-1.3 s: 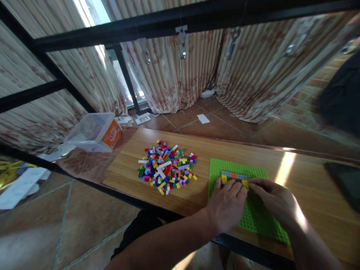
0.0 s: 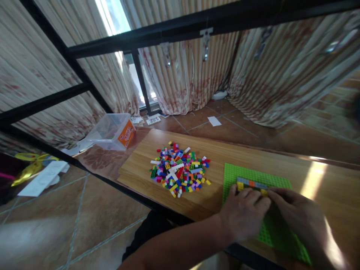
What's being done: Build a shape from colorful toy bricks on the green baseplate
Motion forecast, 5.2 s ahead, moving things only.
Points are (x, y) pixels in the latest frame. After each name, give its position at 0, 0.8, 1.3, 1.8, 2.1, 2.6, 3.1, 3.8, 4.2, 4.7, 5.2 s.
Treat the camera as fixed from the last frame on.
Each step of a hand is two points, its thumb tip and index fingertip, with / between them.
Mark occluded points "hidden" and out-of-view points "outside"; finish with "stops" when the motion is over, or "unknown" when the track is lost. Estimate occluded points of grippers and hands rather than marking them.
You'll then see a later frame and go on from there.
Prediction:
lime green brick: hidden hidden hidden hidden (207, 169) (243, 187) (248, 190) (243, 191) (236, 192) (205, 189) (201, 185)
dark green brick: (153, 173) (153, 173) (153, 173) (153, 173) (153, 173) (153, 173) (153, 173) (153, 173) (153, 173) (166, 172) (183, 171)
left hand: (266, 212)/(271, 202) (206, 156)/(210, 150) (178, 165)/(180, 162) (182, 166)/(185, 164) (208, 172)/(210, 169) (247, 191)/(243, 185) (246, 188)/(248, 189) (242, 188)/(247, 187) (234, 181)/(237, 181) (155, 170)/(149, 171) (154, 171)/(156, 169)
right hand: (269, 191)/(270, 194) (286, 189)/(284, 188) (273, 188)/(273, 188) (268, 187)/(268, 187) (258, 184)/(257, 182) (244, 193)/(241, 185) (248, 195)/(247, 186) (244, 195)/(240, 189) (238, 197)/(235, 191) (204, 193)/(205, 189) (202, 190)/(204, 187)

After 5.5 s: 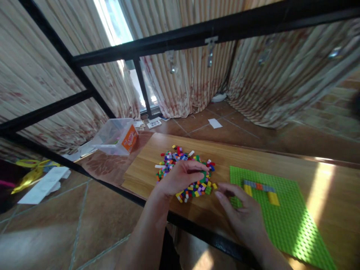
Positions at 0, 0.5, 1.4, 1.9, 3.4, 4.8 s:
dark green brick: (204, 174) (254, 193) (260, 207) (263, 208) (262, 205) hidden
left hand: (205, 178)/(210, 174) (242, 194)/(245, 188) (249, 198)/(248, 191) (254, 202)/(245, 191) (252, 202)/(244, 188) (292, 255)/(274, 212)
right hand: (219, 193)/(218, 187) (256, 199)/(252, 192) (263, 210)/(255, 202) (264, 209)/(256, 202) (269, 208)/(260, 206) (278, 197)/(273, 195)

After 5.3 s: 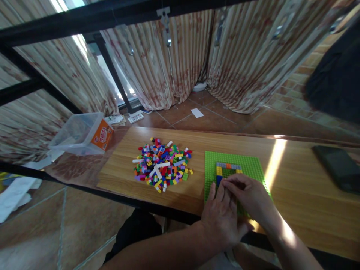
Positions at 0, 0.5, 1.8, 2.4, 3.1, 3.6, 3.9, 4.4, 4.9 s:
left hand: (256, 229)/(237, 190) (260, 235)/(234, 188) (251, 218)/(236, 180) (241, 208)/(235, 181) (245, 212)/(236, 184) (236, 207)/(234, 183) (236, 203)/(235, 183) (225, 184)/(232, 184) (225, 183)/(233, 183)
right hand: (225, 182)/(223, 183) (225, 181)/(223, 184) (228, 174)/(230, 174) (220, 174)/(220, 175) (246, 166)/(246, 166) (237, 169)/(234, 164) (237, 169)/(233, 164) (235, 170)/(230, 166) (235, 170)/(229, 166)

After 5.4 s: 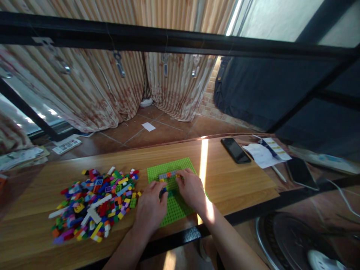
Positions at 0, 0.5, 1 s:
right hand: (179, 177)/(175, 175) (178, 178)/(175, 175) (173, 187)/(167, 184)

